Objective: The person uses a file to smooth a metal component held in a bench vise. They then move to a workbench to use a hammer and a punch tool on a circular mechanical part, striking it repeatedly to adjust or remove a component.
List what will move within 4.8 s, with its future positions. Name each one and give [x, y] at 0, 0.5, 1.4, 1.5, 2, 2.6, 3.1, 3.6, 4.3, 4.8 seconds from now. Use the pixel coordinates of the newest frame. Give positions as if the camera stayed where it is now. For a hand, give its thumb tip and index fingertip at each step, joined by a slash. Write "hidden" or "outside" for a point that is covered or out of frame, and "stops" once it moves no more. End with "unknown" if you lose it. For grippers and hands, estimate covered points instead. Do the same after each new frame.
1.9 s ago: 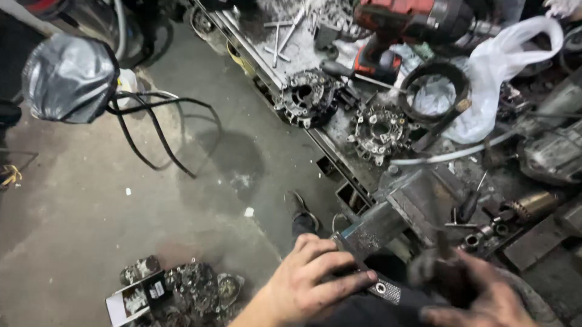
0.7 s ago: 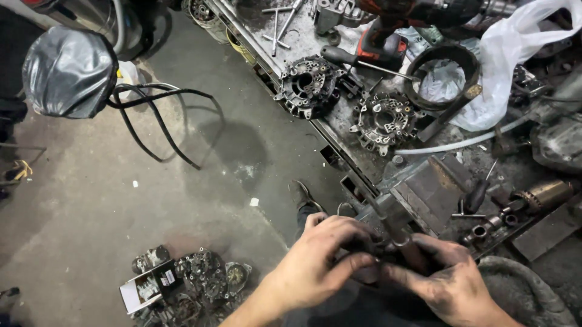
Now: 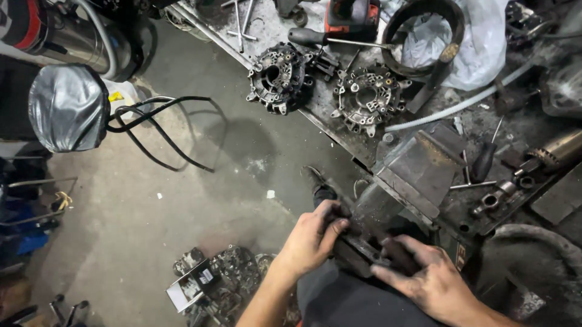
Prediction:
long screwdriver with brown handle: [375, 233] [348, 248] [348, 266] [343, 262] [341, 265] [337, 269] [349, 251] [354, 244] [310, 208] [314, 201]
flat steel vise jaw plate: [360, 247] [352, 241] [359, 243] [359, 242] [358, 241] [353, 242] [348, 243] [354, 254] [351, 237] [362, 250]
left hand: [341, 225]/[343, 208] [343, 216]/[343, 212] [343, 233]/[345, 228] [342, 234]/[343, 231] [342, 228]/[337, 229] [349, 225]/[345, 234] [328, 221]/[330, 226] [328, 242]/[335, 227] [321, 250]/[322, 243] [326, 230]/[316, 234]
right hand: [380, 277]/[384, 254] [376, 275]/[376, 255] [388, 286]/[376, 263] [385, 284]/[374, 265] [382, 283]/[375, 261] [381, 284]/[374, 254] [378, 281]/[371, 259] [381, 286]/[384, 255] [363, 228]/[356, 197] [349, 234]/[356, 198]

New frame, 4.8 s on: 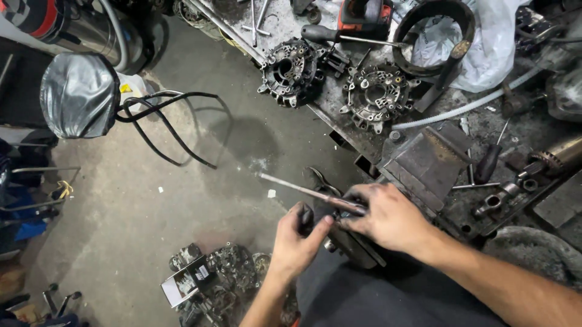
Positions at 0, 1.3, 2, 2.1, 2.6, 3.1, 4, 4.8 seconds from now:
long screwdriver with brown handle: [316, 194] [356, 234] [326, 184] [311, 193] [341, 185] [355, 210] [349, 207] [349, 203]
flat steel vise jaw plate: [360, 242] [361, 245] [370, 233] [357, 230] [349, 217] [348, 238] stops
left hand: [327, 221]/[317, 225] [334, 221]/[321, 223] [309, 216]/[326, 202] [298, 214]/[309, 198] [325, 209]/[325, 197] [347, 227]/[347, 219] [338, 225]/[345, 219] [342, 227]/[347, 213]
right hand: [349, 226]/[357, 193] [374, 273]/[380, 252] [357, 217]/[361, 192] [350, 219]/[355, 202] [354, 230]/[367, 212] [367, 261]/[377, 231] [359, 256]/[368, 233] [360, 258]/[370, 225]

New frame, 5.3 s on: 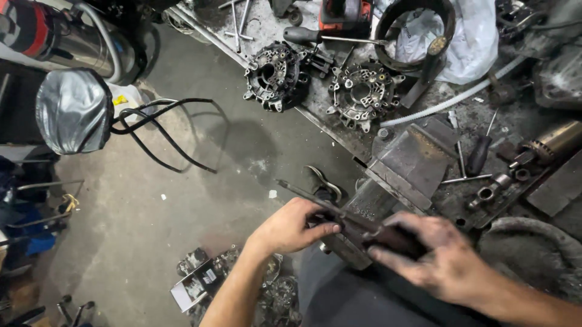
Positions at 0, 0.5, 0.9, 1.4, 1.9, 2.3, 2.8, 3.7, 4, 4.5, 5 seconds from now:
long screwdriver with brown handle: [350, 218] [370, 210] [374, 220] [391, 233] [406, 234] [384, 204] [384, 202] [416, 176] [411, 179] [402, 183] [401, 178]
flat steel vise jaw plate: [350, 232] [353, 237] [349, 242] [353, 238] [354, 225] [351, 238] [350, 238] [342, 236] stops
left hand: [333, 230]/[337, 219] [332, 229]/[337, 221] [327, 228]/[334, 223] [330, 224]/[335, 219] [329, 220]/[332, 220] [332, 229]/[337, 221] [333, 225]/[336, 221] [348, 250]/[337, 235] [347, 250]/[334, 229] [347, 252]/[334, 226] [346, 253]/[337, 232]
right hand: [383, 261]/[387, 231] [387, 265]/[387, 239] [369, 266]/[370, 240] [379, 263]/[392, 231] [384, 243]/[390, 228] [368, 260]/[368, 242] [368, 260]/[369, 244] [478, 188]/[445, 153] [474, 146]/[446, 128] [442, 169]/[425, 150] [440, 168]/[423, 147]

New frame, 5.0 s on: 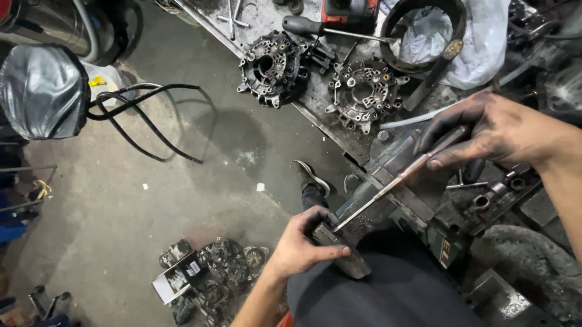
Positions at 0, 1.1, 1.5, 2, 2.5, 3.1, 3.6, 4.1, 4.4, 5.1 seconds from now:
long screwdriver with brown handle: [402, 177] [407, 177] [415, 175] [423, 177] [416, 170] [418, 181] [416, 168] [415, 157] [420, 158] [425, 156]
flat steel vise jaw plate: [339, 239] [348, 236] [355, 236] [361, 240] [365, 238] [364, 241] [359, 231] [357, 227] [358, 227] [356, 239]
left hand: [344, 252]/[334, 231] [353, 248]/[346, 222] [363, 251]/[354, 219] [369, 254]/[355, 229] [372, 254]/[368, 232] [370, 254]/[369, 231] [362, 245]/[362, 222] [358, 240]/[358, 213] [359, 240]/[359, 210] [364, 211]/[362, 206]
right hand: [443, 168]/[426, 146] [473, 137]/[434, 141] [431, 178]/[460, 152] [459, 151]/[439, 144] [438, 162]/[412, 128] [451, 159]/[427, 132] [408, 122]/[419, 114] [468, 103]/[429, 95] [485, 110]/[451, 110] [498, 132]/[460, 125]

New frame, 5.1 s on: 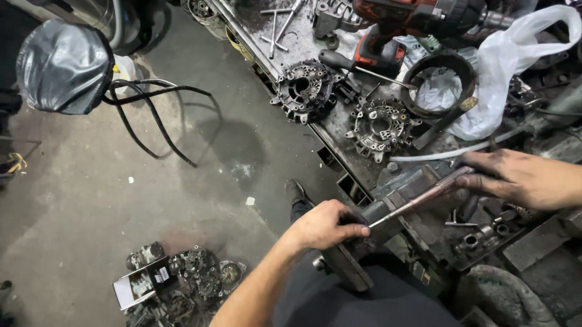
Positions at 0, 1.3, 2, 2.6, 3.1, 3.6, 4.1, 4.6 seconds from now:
long screwdriver with brown handle: [422, 197] [413, 209] [412, 217] [410, 239] [419, 234] [424, 225] [420, 235] [433, 201]
flat steel vise jaw plate: [350, 258] [350, 251] [353, 259] [356, 257] [361, 255] [363, 248] [357, 255] [369, 261]
left hand: [363, 233]/[361, 229] [355, 260]/[349, 239] [365, 264]/[358, 241] [355, 263]/[343, 225] [355, 263]/[343, 225] [361, 266]/[349, 242] [360, 268]/[348, 235] [375, 247]/[365, 233]
right hand: [489, 190]/[458, 176] [447, 191]/[443, 181] [435, 211]/[440, 194] [430, 239]/[445, 222] [425, 220]/[450, 227] [469, 231]/[444, 184] [451, 207]/[459, 198] [476, 196]/[454, 170]

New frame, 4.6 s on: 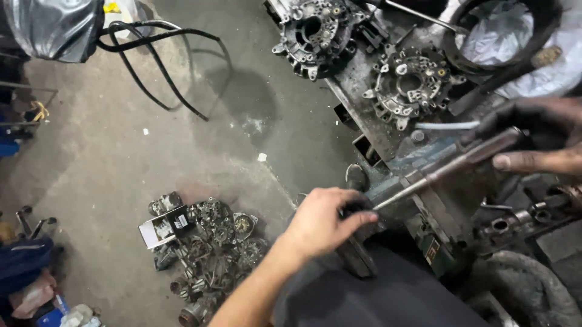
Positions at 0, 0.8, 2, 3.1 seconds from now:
long screwdriver with brown handle: [447, 170] [433, 170] [423, 172] [416, 170]
left hand: [371, 220]/[363, 202] [354, 215]/[349, 219] [363, 257]/[358, 198] [380, 265]/[383, 258]
right hand: [502, 167]/[480, 135] [503, 153]/[495, 136] [519, 148]/[470, 152] [472, 170]/[458, 136]

